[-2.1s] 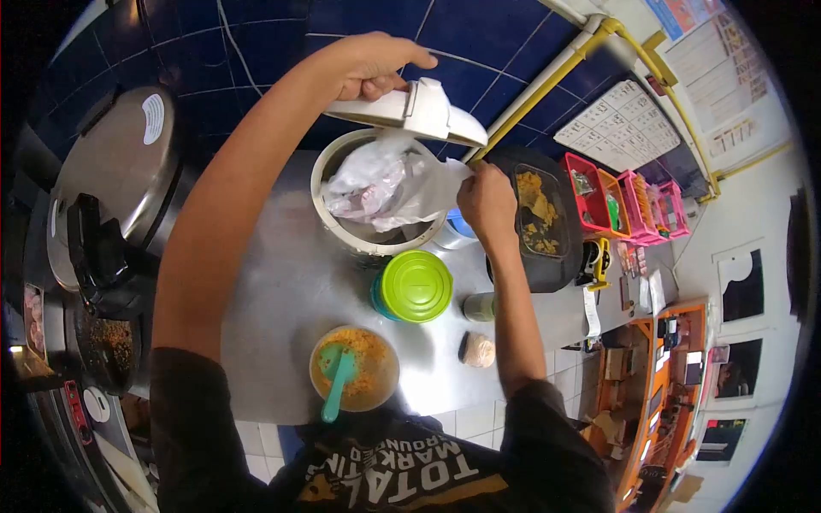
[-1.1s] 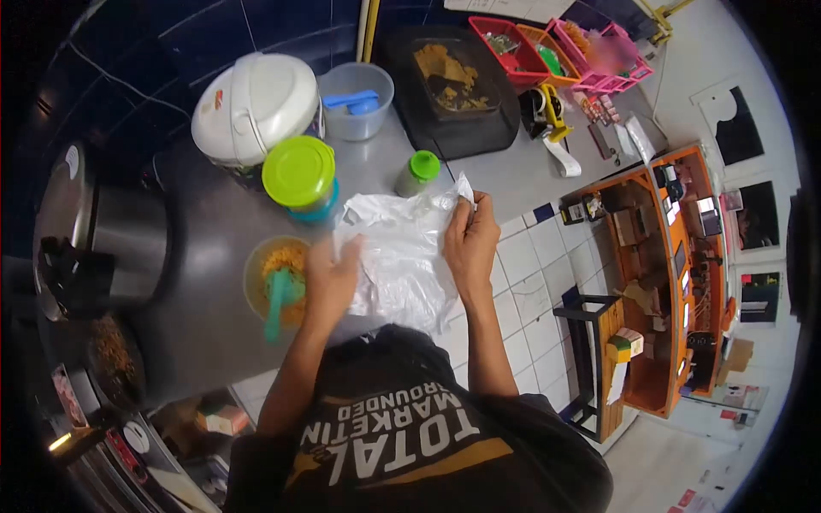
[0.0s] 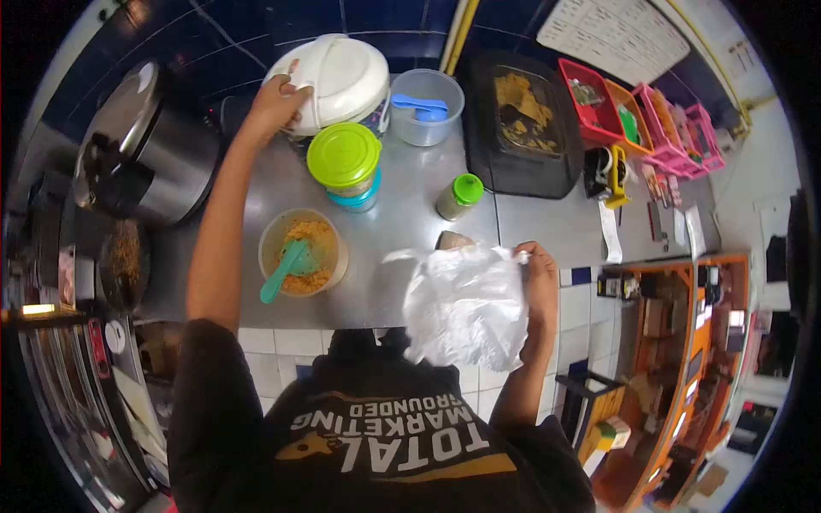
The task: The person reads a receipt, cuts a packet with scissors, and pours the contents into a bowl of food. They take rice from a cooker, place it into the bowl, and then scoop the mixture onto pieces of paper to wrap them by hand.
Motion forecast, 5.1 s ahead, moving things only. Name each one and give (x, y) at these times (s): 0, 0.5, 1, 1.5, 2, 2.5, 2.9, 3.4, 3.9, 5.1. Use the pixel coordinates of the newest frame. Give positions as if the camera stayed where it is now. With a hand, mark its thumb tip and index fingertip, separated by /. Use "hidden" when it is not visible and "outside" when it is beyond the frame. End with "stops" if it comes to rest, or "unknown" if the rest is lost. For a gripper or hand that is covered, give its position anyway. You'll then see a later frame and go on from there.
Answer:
white container lid with handle: (328, 80) (323, 45) (327, 7) (316, 14) (317, 13) (318, 14) (319, 12) (327, 17) (327, 66) (320, 118)
white wrapping paper sheet: (464, 308) (495, 176) (303, 97) (321, 105) (316, 110) (316, 110) (317, 101) (311, 126) (273, 176) (273, 176)
white wrapping paper sheet: hidden hidden hidden hidden hidden hidden hidden hidden (404, 139) (411, 301)
left hand: (305, 87)/(296, 81) (311, 11)/(305, 16) outside outside outside outside outside outside (315, 63)/(312, 20) (378, 273)/(380, 275)
right hand: (530, 260)/(515, 260) (556, 146)/(564, 159) (342, 99)/(347, 91) (359, 114)/(358, 110) (369, 69)/(380, 62) (347, 74)/(342, 69) (364, 49)/(369, 44) (335, 56)/(334, 43) (386, 124)/(418, 114) (455, 288)/(459, 293)

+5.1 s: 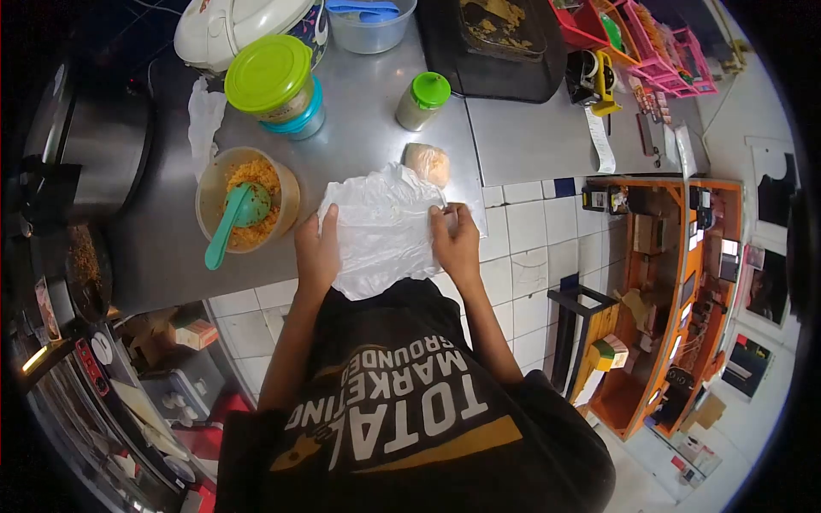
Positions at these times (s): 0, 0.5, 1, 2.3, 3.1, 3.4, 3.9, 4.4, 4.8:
white wrapping paper sheet: (381, 231) (353, 228) (354, 224) (365, 209) stops
translucent plastic mixing bowl: (248, 199) (248, 199) (248, 199) (244, 199) (233, 202) (224, 195) (213, 200) (217, 198) (212, 191)
teal plastic scoop: (240, 215) (240, 215) (240, 215) (249, 208) (236, 183) (220, 206) (233, 198) (209, 179) (217, 182)
orange seasoned rice portion: (255, 199) (255, 199) (255, 199) (255, 191) (239, 209) (240, 193) (219, 186) (226, 208) (221, 207)
left hand: (332, 205)/(337, 207) (320, 212)/(316, 218) (372, 240)/(360, 204) (225, 232)/(221, 212) (209, 229)/(203, 194) (205, 236)/(202, 201) (225, 238)/(216, 230) (185, 216)/(181, 186) (191, 222)/(190, 181)
right hand: (429, 210)/(435, 215) (374, 222)/(373, 195) (385, 195)/(404, 155) (277, 192)/(292, 173) (272, 204)/(275, 177) (265, 200)/(268, 171) (254, 208)/(257, 181) (254, 201)/(254, 170) (250, 194)/(246, 165)

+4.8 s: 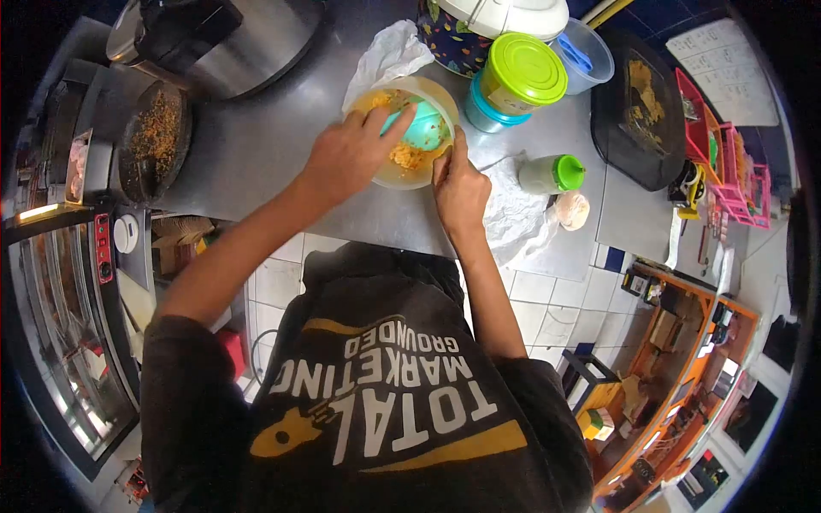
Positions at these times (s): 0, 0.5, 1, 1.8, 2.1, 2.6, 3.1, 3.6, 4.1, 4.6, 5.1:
translucent plastic mixing bowl: (404, 131) (403, 134) (393, 131) (403, 135) (405, 135) (409, 162) (417, 172) (407, 167) (406, 168) (402, 169) (399, 166)
teal plastic scoop: (417, 126) (388, 123) (420, 145) (415, 148) (430, 131) (421, 151) (425, 185) (429, 175) (418, 185) (397, 159) (412, 171)
orange seasoned rice portion: (412, 151) (415, 146) (392, 128) (415, 136) (421, 128) (427, 151) (430, 185) (439, 175) (423, 191) (407, 156) (422, 168)
left hand: (371, 148)/(401, 109) (354, 143)/(367, 110) (393, 174)/(387, 158) (388, 170)/(380, 180) (413, 145)/(406, 157) (381, 160)/(374, 176) (387, 190)/(382, 186) (396, 176)/(378, 180) (387, 197)/(381, 186) (382, 172)/(371, 178) (372, 185)/(372, 189)
right hand: (444, 156)/(459, 128) (440, 160)/(455, 130) (431, 171)/(452, 137) (427, 139)/(431, 108) (444, 132)/(439, 99) (433, 118)/(440, 97) (474, 162)/(472, 147) (453, 147)/(461, 133) (452, 186)/(442, 189) (449, 186)/(454, 172) (450, 184)/(448, 167)

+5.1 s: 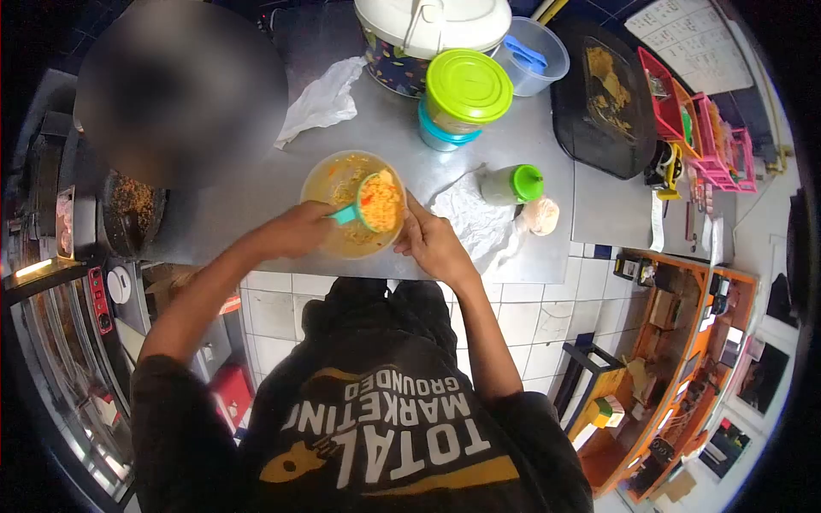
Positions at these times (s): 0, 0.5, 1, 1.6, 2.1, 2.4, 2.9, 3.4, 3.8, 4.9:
white wrapping paper sheet: (477, 215) (477, 215) (477, 215) (471, 225) (470, 231) (467, 228) (469, 232) (484, 241) (484, 241) (497, 252)
teal plastic scoop: (371, 204) (342, 194) (370, 197) (353, 202) (452, 232) (457, 220) (466, 232) (451, 226) (342, 222) (341, 223)
small shaker bottle with green cap: (512, 185) (512, 185) (512, 185) (512, 185) (512, 185) (512, 185) (512, 185) (515, 184) (543, 160) (540, 158)
orange seasoned rice portion: (378, 201) (352, 192) (377, 195) (364, 198) (463, 233) (478, 224) (488, 240) (481, 235) (481, 235) (489, 243)
left hand: (332, 225)/(334, 228) (316, 237)/(322, 236) (339, 216)/(328, 230) (315, 233)/(324, 224) (435, 274)/(438, 269) (439, 264)/(436, 236) (438, 275)/(461, 246) (412, 286)/(422, 252) (332, 263)/(329, 223) (473, 250)/(482, 225)
right hand: (405, 215)/(404, 196) (469, 247)/(465, 234) (402, 203)/(401, 186) (475, 225)/(477, 209) (498, 254)/(509, 252) (499, 254)/(498, 255) (506, 263)/(509, 263) (506, 195)/(531, 165) (545, 167)/(572, 156) (525, 237)/(521, 228)

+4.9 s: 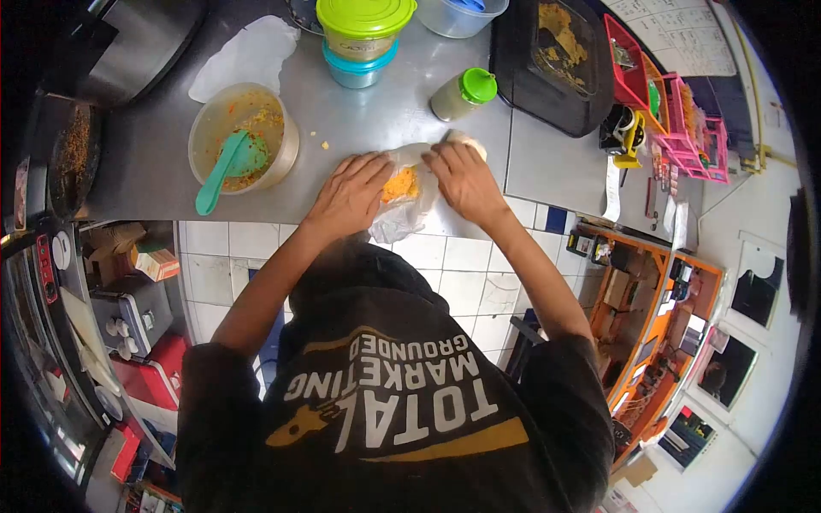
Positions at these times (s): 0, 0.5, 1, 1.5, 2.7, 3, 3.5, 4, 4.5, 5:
white wrapping paper sheet: (403, 192) (400, 186) (394, 182) (387, 180) (387, 190) (390, 189) (392, 214) (387, 231) (372, 185) (376, 174)
left hand: (377, 190)/(388, 162) (390, 220)/(397, 174) (369, 178)/(372, 169) (359, 173)/(351, 160) (354, 196)/(363, 181) (357, 185)/(357, 168) (369, 230)/(384, 207) (370, 250)/(369, 213) (359, 202)/(373, 166) (439, 174)/(440, 147)
right hand: (440, 177)/(435, 168) (415, 184)/(420, 172) (423, 174)/(419, 160) (416, 163)/(414, 153) (425, 195)/(420, 185) (417, 189)/(420, 176) (408, 203)/(404, 195) (392, 204)/(377, 206) (377, 163)/(372, 172) (480, 167)/(490, 158)

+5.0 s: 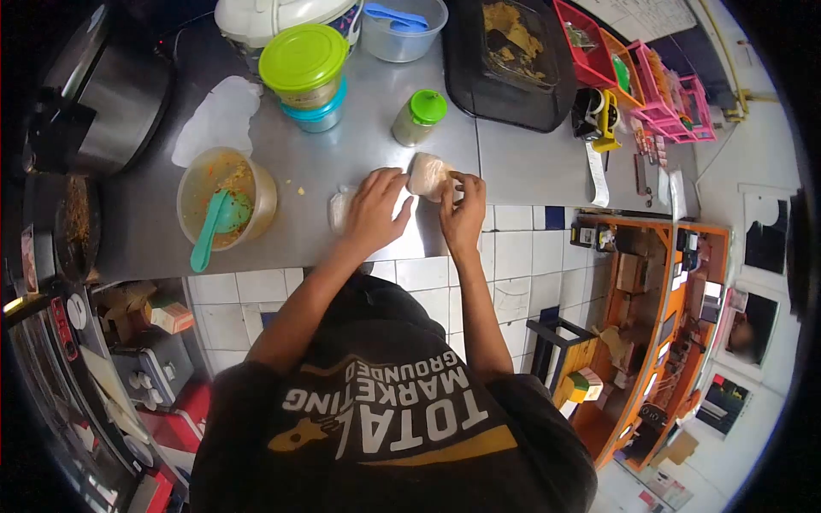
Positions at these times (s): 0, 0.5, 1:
left hand: (407, 200)/(403, 175) (434, 176)/(426, 169) (423, 209)/(430, 186)
right hand: (448, 185)/(456, 175) (442, 179)/(441, 171) (436, 172)/(439, 157)

